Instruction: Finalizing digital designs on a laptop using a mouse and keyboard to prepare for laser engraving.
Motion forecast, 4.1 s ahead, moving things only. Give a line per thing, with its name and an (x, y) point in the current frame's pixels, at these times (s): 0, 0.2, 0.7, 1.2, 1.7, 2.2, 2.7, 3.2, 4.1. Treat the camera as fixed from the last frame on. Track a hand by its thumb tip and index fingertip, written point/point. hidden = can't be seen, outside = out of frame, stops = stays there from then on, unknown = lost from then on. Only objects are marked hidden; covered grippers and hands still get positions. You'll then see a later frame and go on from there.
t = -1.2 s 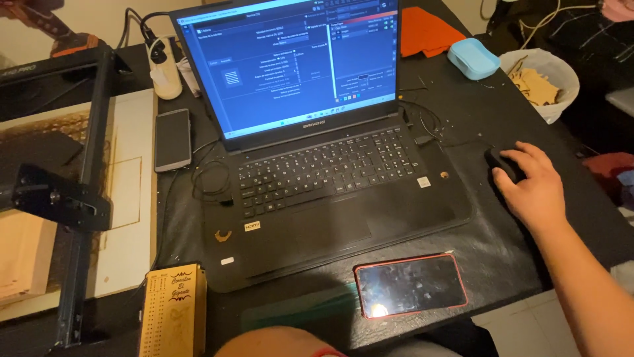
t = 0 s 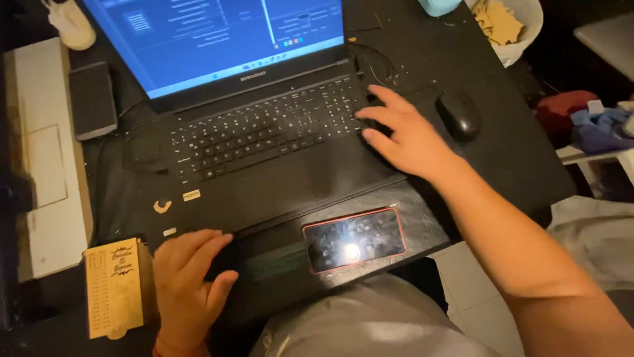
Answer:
left hand: (233, 272)/(229, 238) (222, 269)/(219, 245) (149, 307)/(119, 255) (182, 255)/(186, 288) (185, 254)/(186, 288) (179, 260)/(187, 280) (181, 256)/(186, 273) (189, 257)/(191, 280) (191, 251)/(194, 272)
right hand: (368, 133)/(359, 115) (354, 120)/(344, 107) (380, 101)/(371, 74) (362, 115)/(358, 88) (435, 71)/(439, 56) (357, 119)/(344, 103) (357, 121)/(344, 103) (356, 121)/(343, 109) (352, 120)/(332, 103)

